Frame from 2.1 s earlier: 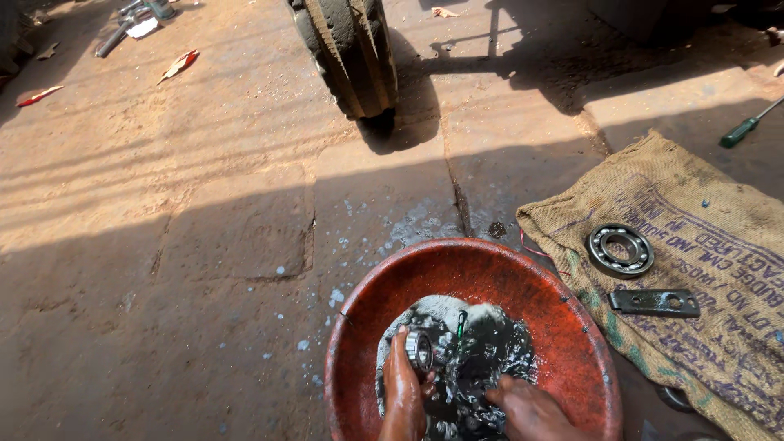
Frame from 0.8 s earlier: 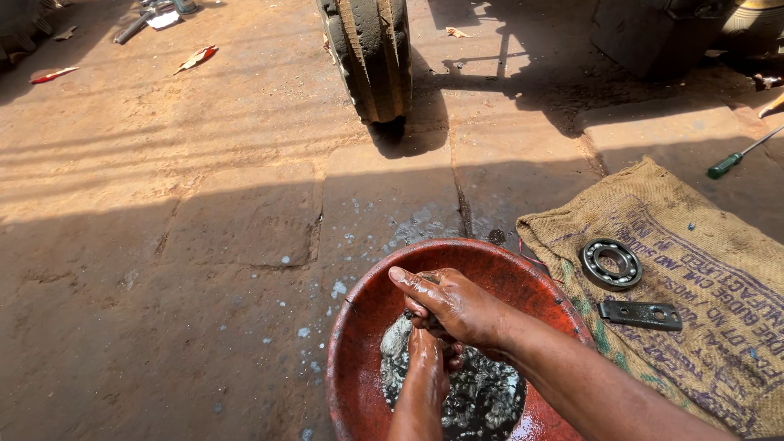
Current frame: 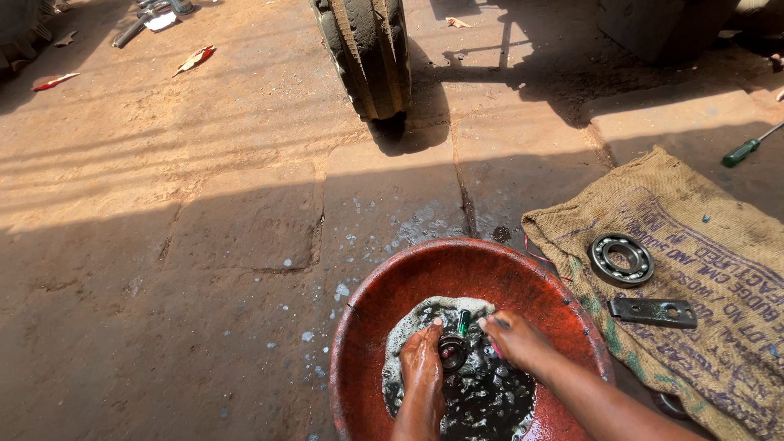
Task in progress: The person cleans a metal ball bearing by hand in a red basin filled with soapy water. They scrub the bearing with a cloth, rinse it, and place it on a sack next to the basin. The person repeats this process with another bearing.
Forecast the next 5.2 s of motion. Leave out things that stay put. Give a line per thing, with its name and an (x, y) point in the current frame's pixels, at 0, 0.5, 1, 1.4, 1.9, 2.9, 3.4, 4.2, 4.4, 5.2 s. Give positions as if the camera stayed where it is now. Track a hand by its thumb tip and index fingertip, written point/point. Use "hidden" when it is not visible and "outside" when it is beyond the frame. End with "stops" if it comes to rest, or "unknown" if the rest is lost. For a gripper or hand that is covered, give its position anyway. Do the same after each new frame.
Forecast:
small tapered roller bearing: (451, 353) (449, 349) (446, 346) (446, 341) (437, 341) hidden hidden (441, 339) (447, 342) (434, 345)
small dark scrubbing cloth: (495, 344) (496, 391) (489, 409) (487, 413) (465, 330) (433, 303) (439, 303) (496, 391) (490, 387) (488, 400)
left hand: (434, 323)/(439, 333) (426, 329)/(445, 327) (432, 328)/(440, 324) (426, 327)/(433, 318) (420, 323)/(429, 321) (437, 315)/(452, 326) (437, 315)/(453, 321) (431, 312)/(436, 310) (437, 312)/(442, 307) (424, 316)/(430, 320)
right hand: (479, 322)/(486, 323) (495, 401)/(488, 389) (493, 410)/(491, 393) (485, 410)/(478, 407) (449, 293)/(438, 312) (396, 280)/(421, 321) (433, 264)/(436, 304) (496, 409)/(489, 384) (490, 385)/(484, 370) (499, 416)/(480, 384)

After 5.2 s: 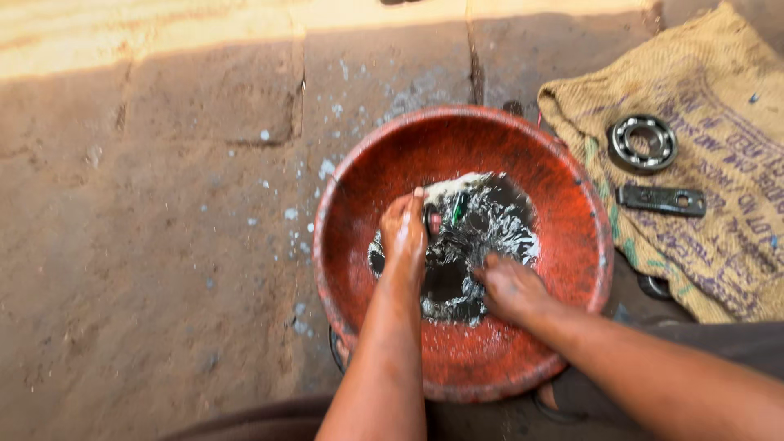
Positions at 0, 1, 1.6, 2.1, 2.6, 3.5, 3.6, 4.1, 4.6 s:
small tapered roller bearing: (430, 222) hidden hidden hidden (446, 214) (446, 229) (444, 218) (442, 224) (455, 213)
small dark scrubbing cloth: (479, 277) (450, 221) (401, 182) (395, 194) hidden hidden hidden hidden hidden
left hand: (421, 191)/(428, 196) (419, 203)/(427, 205) (401, 186)/(426, 189) (411, 184)/(432, 197) (428, 190)/(440, 185) (407, 174)/(433, 186) (409, 174)/(435, 189) (416, 181)/(435, 194) (431, 209)/(437, 207)
right hand: (488, 292)/(473, 263) (427, 193)/(413, 199) (357, 171)/(398, 219) (381, 163)/(391, 202) (480, 205)/(487, 210) (440, 259)/(451, 197) (447, 230)/(459, 214) (458, 209)/(448, 219) (475, 206)/(465, 211)

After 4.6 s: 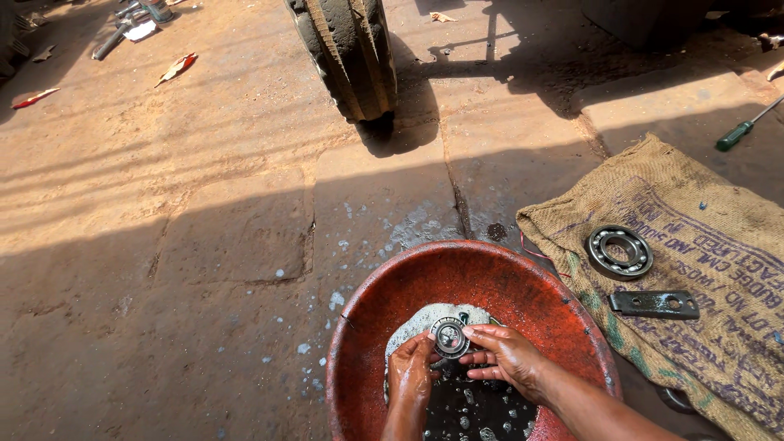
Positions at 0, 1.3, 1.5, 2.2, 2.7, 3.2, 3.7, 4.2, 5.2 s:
small tapered roller bearing: (450, 338) (497, 388) (478, 402) (492, 383) (486, 374) (487, 381) (503, 394) (494, 386) (490, 392)
left hand: (427, 336)/(433, 333) (433, 376)/(434, 384) (439, 374)/(436, 383) (439, 379)/(435, 389) (439, 374)/(435, 388) (447, 388)/(445, 398) (454, 379)/(445, 387) stops
right hand: (466, 331)/(459, 335) (501, 401)/(502, 379) (478, 405)/(478, 370) (485, 410)/(488, 381) (485, 401)/(492, 371) (489, 399)/(500, 377) (493, 414)/(502, 391) (485, 398)/(499, 383) (489, 399)/(496, 377)

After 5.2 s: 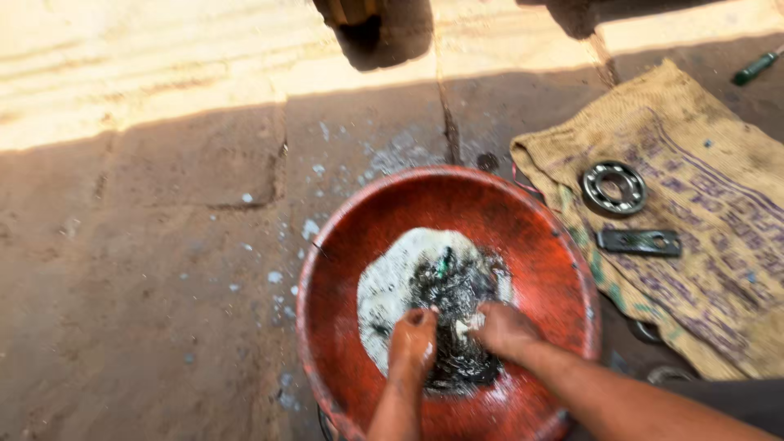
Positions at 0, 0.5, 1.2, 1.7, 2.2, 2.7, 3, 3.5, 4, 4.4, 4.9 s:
small tapered roller bearing: (470, 327) (471, 307) (450, 255) (448, 234) (438, 228) (440, 232) (444, 231) (439, 207) (423, 203) (437, 207) (451, 195)
left hand: (431, 312)/(429, 317) (429, 305)/(422, 311) (451, 258)/(443, 257) (413, 235)/(419, 236) (401, 226)/(417, 221) (403, 220)/(418, 218) (408, 221)/(415, 214) (369, 149)/(409, 150) (355, 148)/(387, 140) (384, 146)/(408, 141) (426, 186)/(412, 163)
right hand: (469, 334)/(478, 313) (462, 339)/(478, 328) (457, 257)/(443, 241) (469, 218)/(456, 215) (471, 206)/(456, 209) (467, 216)/(451, 205) (440, 283)/(441, 192) (449, 259)/(443, 155) (429, 261)/(436, 147) (468, 170)/(451, 186) (461, 198)/(448, 163)

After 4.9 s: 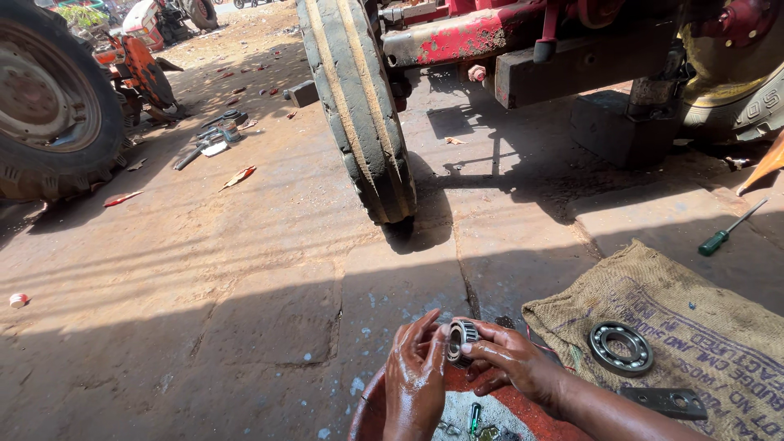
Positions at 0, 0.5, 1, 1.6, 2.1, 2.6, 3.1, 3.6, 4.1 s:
small tapered roller bearing: (462, 343) (443, 351) (453, 365) (452, 353) (457, 355) (439, 345) (450, 355) (426, 342) (449, 368)
left hand: (444, 336)/(436, 322) (432, 355)/(436, 342) (440, 365)/(440, 344) (446, 350)/(443, 334) (442, 344)/(432, 338) (440, 342)/(445, 358) (449, 355)/(459, 368) (426, 349)/(449, 372) (452, 370)/(442, 366)
right hand: (467, 344)/(460, 322) (460, 361)/(442, 344) (450, 356)/(456, 371) (446, 339)/(455, 355) (450, 333)/(448, 339) (449, 346)/(442, 355) (443, 335)/(453, 364) (446, 348)/(434, 357) (457, 360)/(451, 368)

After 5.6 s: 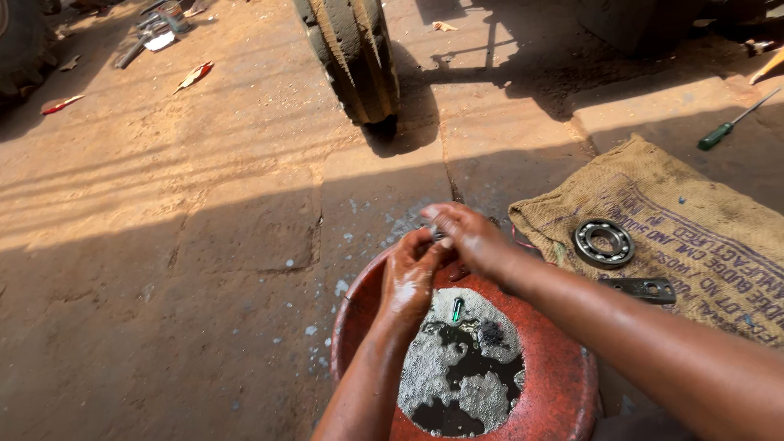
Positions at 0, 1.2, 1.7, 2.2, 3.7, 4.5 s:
small tapered roller bearing: (439, 235) (452, 224) (441, 227) (447, 221) (442, 241) (440, 242)
left hand: (444, 242)/(444, 236) (451, 240)/(450, 238) (444, 235)/(445, 235) (445, 244)/(445, 234) (439, 245)/(441, 252) (441, 239)/(445, 241)
right hand: (440, 209)/(428, 217) (442, 204)/(432, 214) (432, 219)/(424, 211) (436, 226)/(430, 214) (436, 226)/(430, 234) (429, 223)/(434, 222)

